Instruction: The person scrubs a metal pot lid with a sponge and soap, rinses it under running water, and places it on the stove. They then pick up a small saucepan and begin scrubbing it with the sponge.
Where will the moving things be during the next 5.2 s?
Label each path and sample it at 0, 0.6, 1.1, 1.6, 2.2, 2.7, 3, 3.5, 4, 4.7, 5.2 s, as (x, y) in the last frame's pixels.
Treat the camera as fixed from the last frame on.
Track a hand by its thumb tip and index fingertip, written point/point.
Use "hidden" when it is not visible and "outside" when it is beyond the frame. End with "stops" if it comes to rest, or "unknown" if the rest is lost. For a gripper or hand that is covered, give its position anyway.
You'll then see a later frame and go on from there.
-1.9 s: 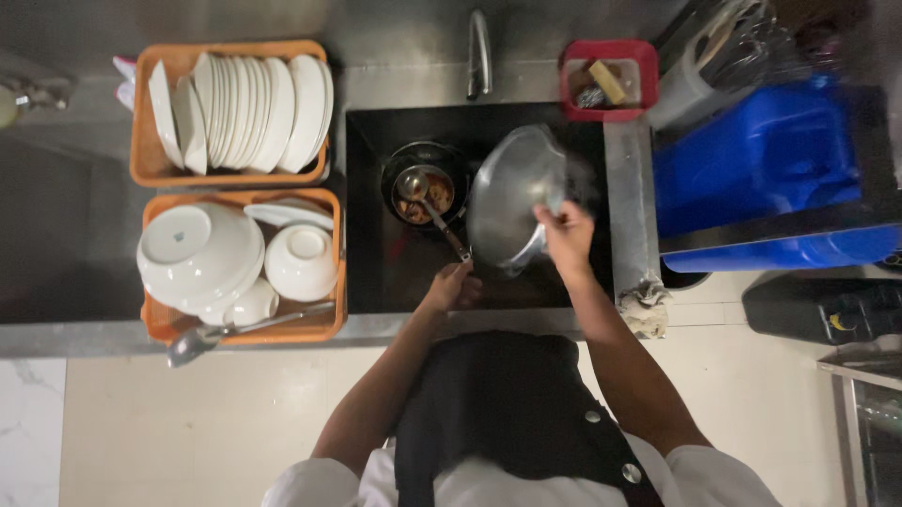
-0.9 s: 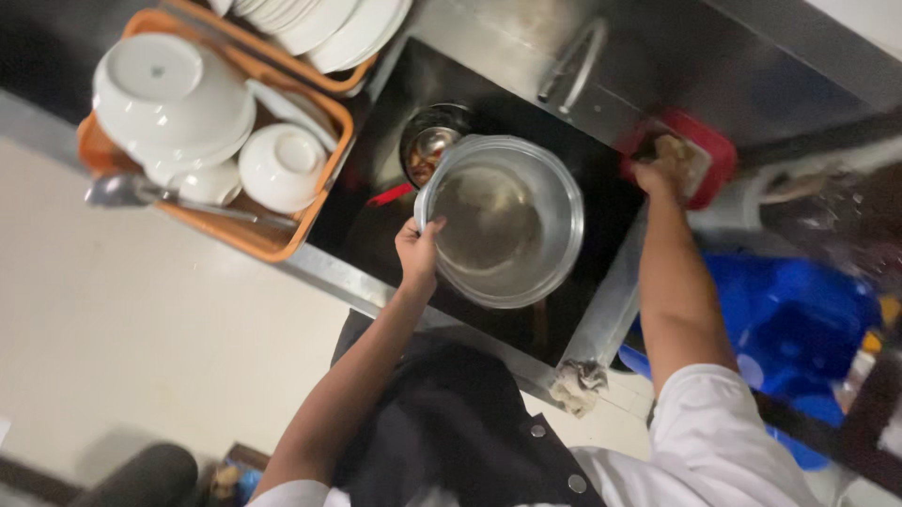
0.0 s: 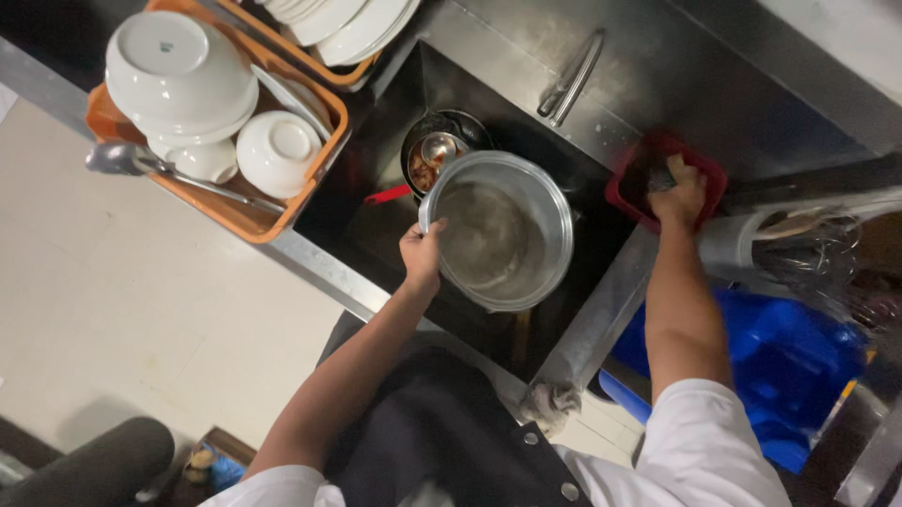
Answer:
clear round plastic bowl: (496, 231) (489, 248) (429, 214) (439, 225) (478, 204) (484, 192) (472, 193) (459, 192) (468, 187) (484, 196) (481, 164)
yellow sponge with steel scourer: (669, 172) (466, 257) (451, 222) (453, 239) (456, 213) (459, 206) (497, 211) (479, 213) (447, 207) hidden hidden
left hand: (441, 222)/(439, 230) (443, 215)/(435, 226) (392, 180)/(386, 192) (402, 192)/(400, 194) (429, 176)/(416, 190) (422, 160)/(411, 174) (425, 159)/(408, 177) (427, 157)/(409, 178) (425, 154)/(408, 176) (458, 161)/(456, 159) (431, 208)/(421, 186)
right hand: (653, 186)/(681, 157) (461, 235)/(465, 225) (432, 221)/(447, 207) (448, 223)/(458, 214) (444, 215)/(456, 202) (444, 205)/(458, 186) (492, 194)/(502, 186) (467, 199)/(481, 191) (435, 201)/(442, 196) (446, 214)/(441, 211) (504, 182)/(511, 182)

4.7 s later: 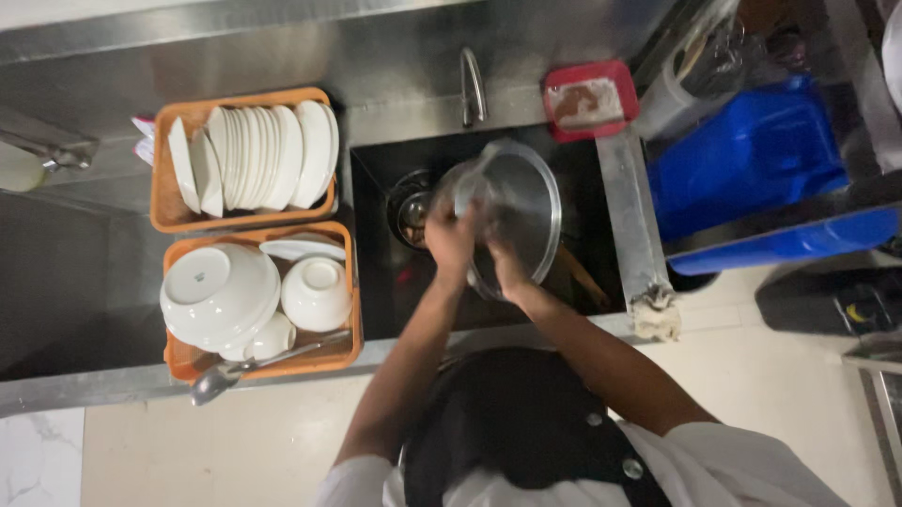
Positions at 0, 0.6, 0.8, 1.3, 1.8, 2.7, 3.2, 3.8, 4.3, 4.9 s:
clear round plastic bowl: (500, 214) (485, 193) (494, 195) (505, 216) (494, 210) (491, 210) (485, 201) (478, 193) (491, 196) (489, 212)
yellow sponge with steel scourer: hidden hidden hidden (469, 208) (462, 199) (472, 185) hidden hidden hidden (461, 266)
left hand: (472, 201)/(468, 202) (483, 243)/(463, 235) (448, 218)/(442, 236) (450, 226)/(445, 245) (442, 232)/(437, 244) (443, 231)/(438, 246) (463, 213)/(453, 235) (444, 203)/(441, 240) (488, 196)/(471, 202) (441, 227)/(434, 250)
right hand: (480, 251)/(474, 253) (505, 195)/(506, 194) (453, 228)/(464, 209) (462, 220)/(463, 193) (448, 214)/(453, 205) (466, 193)/(462, 193) (469, 231)/(466, 232) (466, 249)/(464, 245) (458, 271)/(468, 236) (459, 253)/(456, 247)

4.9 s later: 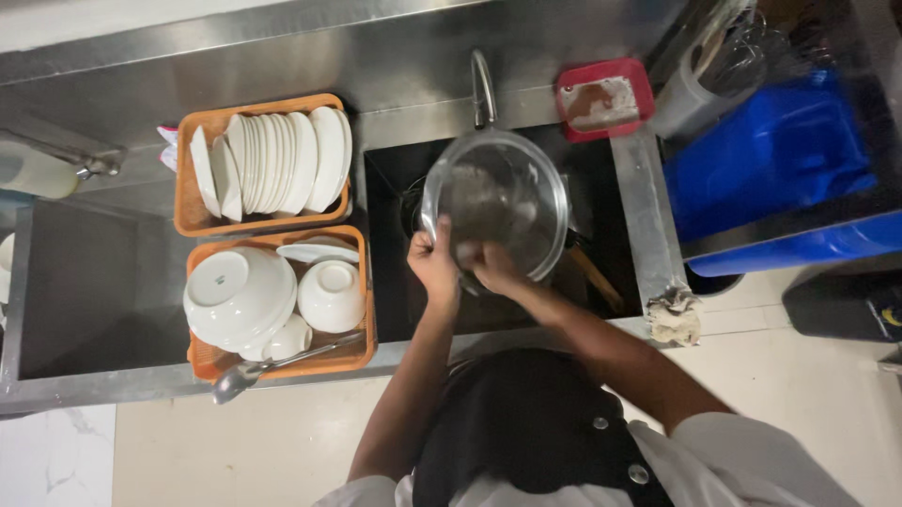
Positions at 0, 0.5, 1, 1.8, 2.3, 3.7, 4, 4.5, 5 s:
clear round plastic bowl: (495, 207) (505, 224) (505, 208) (488, 210) (476, 220) (487, 220) (494, 221) stops
yellow sponge with steel scourer: (469, 262) (480, 200) (471, 193) (502, 216) (511, 192) (477, 267) (473, 192) (464, 257) (463, 253)
left hand: (446, 225)/(440, 248) (456, 242)/(449, 255) (451, 236)/(443, 248) (435, 226)/(429, 239) (427, 220)/(415, 249) (434, 228)/(429, 253) (440, 232)/(435, 257) (440, 227)/(432, 253) (445, 222)/(441, 244)
right hand: (467, 249)/(463, 243) (463, 218)/(463, 198) (458, 211)/(451, 187) (479, 231)/(478, 221) (513, 225)/(508, 217) (466, 246)/(463, 231) (464, 208)/(461, 184) (458, 262)/(451, 241) (453, 255)/(461, 235)

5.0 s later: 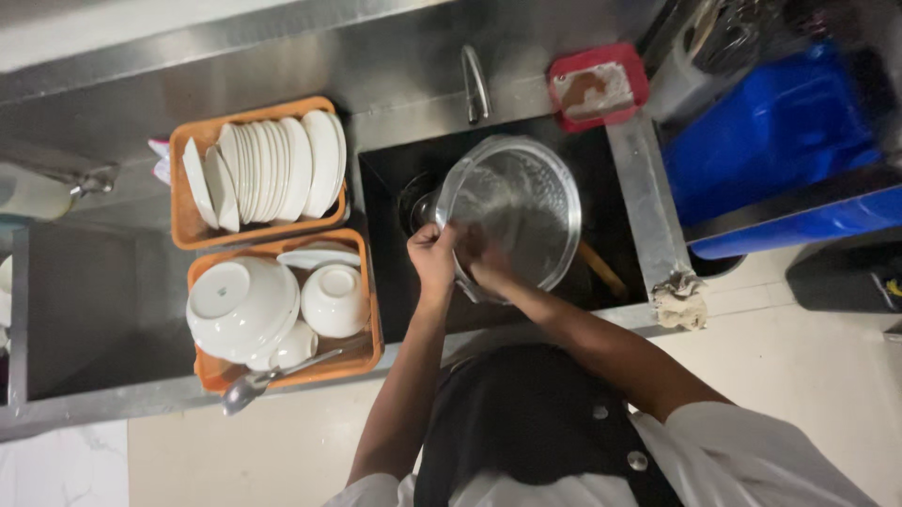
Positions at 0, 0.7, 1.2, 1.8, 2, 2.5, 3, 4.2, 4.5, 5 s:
clear round plastic bowl: (509, 215) (497, 215) (507, 209) (487, 224) (493, 227) (502, 231) (500, 222) (496, 229) (486, 229) (481, 242)
yellow sponge with steel scourer: (472, 251) (475, 204) (461, 210) (502, 235) (485, 189) hidden hidden (463, 233) (500, 246) (521, 227)
left hand: (455, 221)/(451, 244) (445, 219)/(451, 247) (431, 212)/(457, 230) (439, 215)/(432, 245) (457, 210)/(450, 234) (458, 213)/(454, 250) (459, 222)/(465, 245) (427, 220)/(429, 257) (429, 212)/(423, 254) (435, 208)/(431, 241)
right hand: (462, 254)/(470, 233) (471, 208)/(464, 208) (456, 205)/(486, 177) (489, 248)/(481, 237) (488, 205)/(479, 199) (479, 246)/(472, 250) (476, 194)/(463, 193) (449, 230)/(448, 223) (480, 248)/(476, 237) (529, 247)/(511, 237)

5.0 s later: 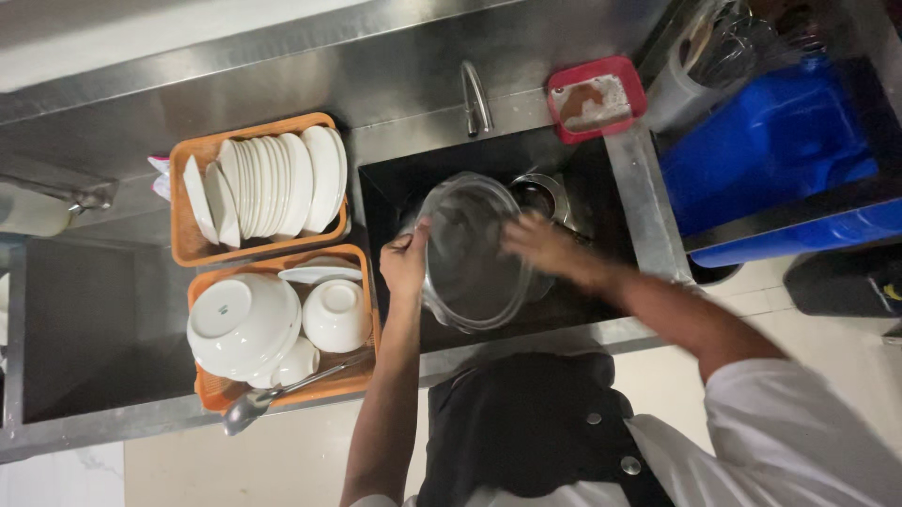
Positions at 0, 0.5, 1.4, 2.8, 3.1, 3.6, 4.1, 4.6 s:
clear round plastic bowl: (474, 252) (500, 247) (511, 244) (496, 251) (468, 244) (471, 246) (495, 259) (502, 268)
yellow sponge with steel scourer: (513, 234) (508, 242) (499, 259) (458, 225) (472, 260) (457, 216) (459, 209) (505, 199)
left hand: (425, 221)/(423, 253) (477, 235)/(472, 242) (491, 239)/(481, 251) (463, 247)/(465, 241) (440, 248)/(448, 245) (455, 249)/(467, 253) (472, 253)/(474, 239) (486, 255)/(472, 244)
right hand: (521, 254)/(503, 245) (471, 298)/(473, 262) (501, 270)/(502, 247) (465, 238)/(460, 214) (468, 257)/(465, 244) (457, 244)/(448, 228) (459, 211)/(457, 201) (492, 211)/(497, 194)

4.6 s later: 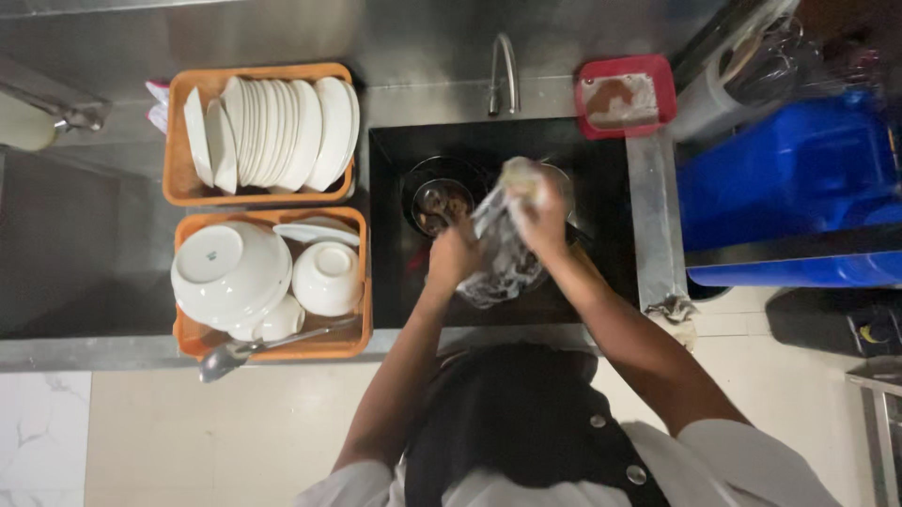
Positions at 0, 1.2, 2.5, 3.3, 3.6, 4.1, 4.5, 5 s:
clear round plastic bowl: (503, 251) (491, 243) (481, 246) (488, 244) (486, 245) (493, 238) (505, 217) (505, 218)
yellow sponge with steel scourer: (519, 180) (539, 157) (465, 198) (515, 158) (514, 175) (553, 157) (586, 216) (499, 187)
left hand: (489, 235)/(476, 221) (451, 220)/(449, 212) (462, 222)/(454, 210) (461, 217)/(456, 201) (471, 229)/(473, 203) (447, 222)/(445, 211) (440, 214)/(453, 214) (441, 218)/(456, 213)
right hand: (504, 190)/(511, 173) (545, 156)/(535, 149) (483, 200)/(472, 185) (499, 201)/(499, 168) (494, 197)/(495, 176) (539, 160)/(537, 150) (568, 218)/(562, 205) (500, 209)/(507, 179)

